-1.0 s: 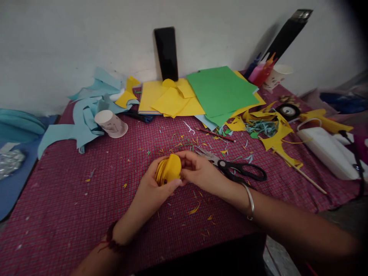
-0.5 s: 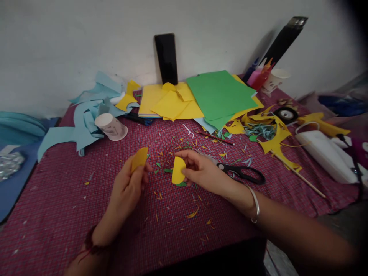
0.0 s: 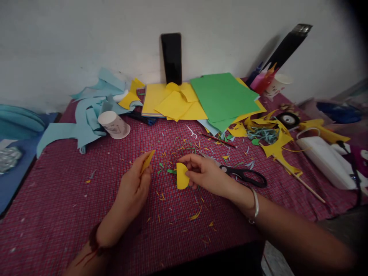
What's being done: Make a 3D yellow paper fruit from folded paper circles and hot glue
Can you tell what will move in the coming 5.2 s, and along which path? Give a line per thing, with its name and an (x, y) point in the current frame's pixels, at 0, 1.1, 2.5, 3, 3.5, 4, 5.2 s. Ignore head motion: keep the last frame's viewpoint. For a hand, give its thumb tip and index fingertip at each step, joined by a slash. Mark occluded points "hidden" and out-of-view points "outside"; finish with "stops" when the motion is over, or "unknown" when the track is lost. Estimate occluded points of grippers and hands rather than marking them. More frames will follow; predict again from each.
stack of folded yellow paper circles: (148, 161) (147, 170) stops
folded yellow paper circle: (182, 176) (179, 192) (171, 179) (179, 181) (175, 177) (173, 187) (173, 192)
folded yellow paper circle: (182, 176) (176, 189) (173, 176) (179, 175) (178, 172) (186, 174) (174, 189)
left hand: (148, 169)/(152, 154) (175, 186)/(173, 180) (168, 185)/(167, 184) (171, 186)/(173, 185) (178, 188)/(177, 181) (167, 184)/(170, 182) (177, 188)/(173, 185)
right hand: (187, 174)/(179, 165) (183, 206)/(173, 175) (187, 184)/(189, 182) (179, 187)/(190, 192) (177, 201)/(179, 193) (183, 188)/(176, 170) (177, 187)/(184, 187)

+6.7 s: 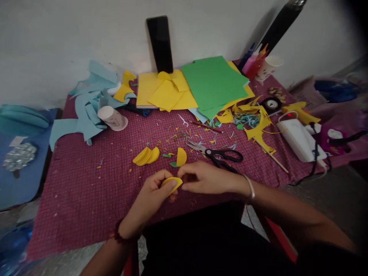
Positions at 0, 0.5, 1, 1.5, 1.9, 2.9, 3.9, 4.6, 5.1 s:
folded yellow paper circle: (173, 183) (169, 187) (169, 190) (173, 188) (174, 183) stops
black-handled scissors: (214, 153) (216, 157) (224, 160) (210, 203) (207, 200) (210, 204) stops
left hand: (178, 182)/(174, 189) (175, 184)/(174, 190) (176, 191)/(175, 196) (183, 189)/(179, 196) (185, 185)/(180, 190) stops
right hand: (185, 183)/(183, 181) (223, 169)/(218, 157) (235, 174)/(223, 154) (227, 232)/(199, 194) (216, 222)/(197, 196) (215, 223)/(197, 195) (215, 221)/(197, 194) (212, 221)/(196, 195) (216, 220)/(197, 195)

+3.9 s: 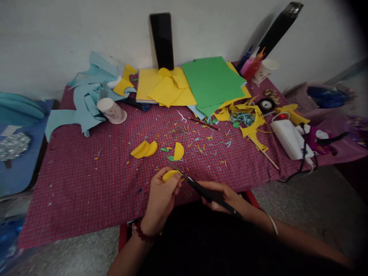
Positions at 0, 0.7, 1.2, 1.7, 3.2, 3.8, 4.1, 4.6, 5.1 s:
folded yellow paper circle: (171, 176) (171, 176) (172, 176) (173, 177) (159, 177) stops
folded yellow paper circle: (179, 151) (179, 151) (179, 151) (179, 151) (179, 151) (179, 151) (193, 154) (192, 159) (189, 169)
black-handled scissors: (204, 192) (203, 193) (203, 192) (208, 193) (221, 173) (223, 173) (227, 169) (234, 168) (212, 158)
left hand: (182, 173)/(177, 177) (182, 175)/(177, 178) (182, 175)/(177, 178) (183, 178)/(178, 180) (177, 154)/(189, 144) (186, 147)/(182, 154) (206, 158)/(196, 152) (205, 157)/(197, 158) (187, 166)/(196, 169)
right hand: (208, 208)/(192, 185) (206, 208)/(192, 185) (209, 207)/(193, 186) (212, 208)/(197, 185) (223, 185)/(212, 169) (226, 182)/(214, 167) (231, 181)/(219, 165) (236, 178)/(224, 163) (223, 170)/(214, 159)

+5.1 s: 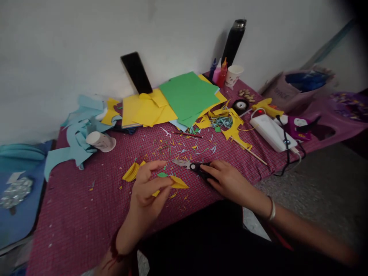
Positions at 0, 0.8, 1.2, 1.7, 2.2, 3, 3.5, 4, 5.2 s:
folded yellow paper circle: (179, 182) (178, 188) (175, 187) (172, 183) (166, 183) (179, 219) (167, 195) (168, 203) (181, 198)
left hand: (168, 183)/(175, 185) (172, 191)/(175, 192) (169, 182)/(175, 180) (169, 185)/(163, 180) (160, 186)/(160, 189) (164, 225)/(177, 210) (165, 200)/(166, 206) (163, 206)/(162, 208) (154, 201)/(154, 195)
right hand: (211, 178)/(200, 168) (176, 183)/(182, 177) (174, 177)/(175, 175) (170, 184)/(175, 185) (168, 189)/(169, 182) (182, 189)/(181, 190) (178, 197)/(171, 188) (170, 206)/(172, 203) (178, 192)/(178, 195)

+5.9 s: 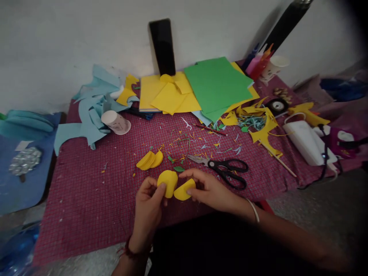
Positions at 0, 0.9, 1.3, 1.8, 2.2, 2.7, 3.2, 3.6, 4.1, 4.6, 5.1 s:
folded yellow paper circle: (167, 182) (180, 182) (182, 183) (162, 186) (159, 194) (169, 192) (165, 190) (164, 190) hidden hidden hidden
folded yellow paper circle: (185, 190) (188, 188) (187, 189) (189, 180) (188, 178) (199, 161) stops
black-handled scissors: (219, 166) (219, 166) (219, 166) (219, 166) (219, 166) (219, 161) (215, 108) (195, 100) stops
left hand: (165, 183)/(160, 191) (183, 188)/(182, 182) (179, 179)/(181, 178) (159, 185)/(156, 186) (170, 190)/(170, 188) (184, 189)/(184, 188) (180, 186)/(179, 190) (180, 187)/(176, 187) unknown
right hand: (188, 193)/(179, 179) (189, 190)/(188, 178) (190, 188)/(194, 184) (195, 178)/(190, 169) (193, 169)/(191, 169) (206, 171)/(200, 160) (192, 120)/(189, 114) (190, 128)/(186, 124) (241, 185)/(233, 187) unknown

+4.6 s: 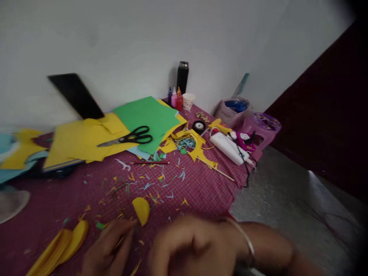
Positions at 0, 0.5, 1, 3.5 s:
left hand: (131, 231)/(136, 223) (133, 231)/(144, 212) (143, 226)/(144, 205) (141, 232)/(147, 223)

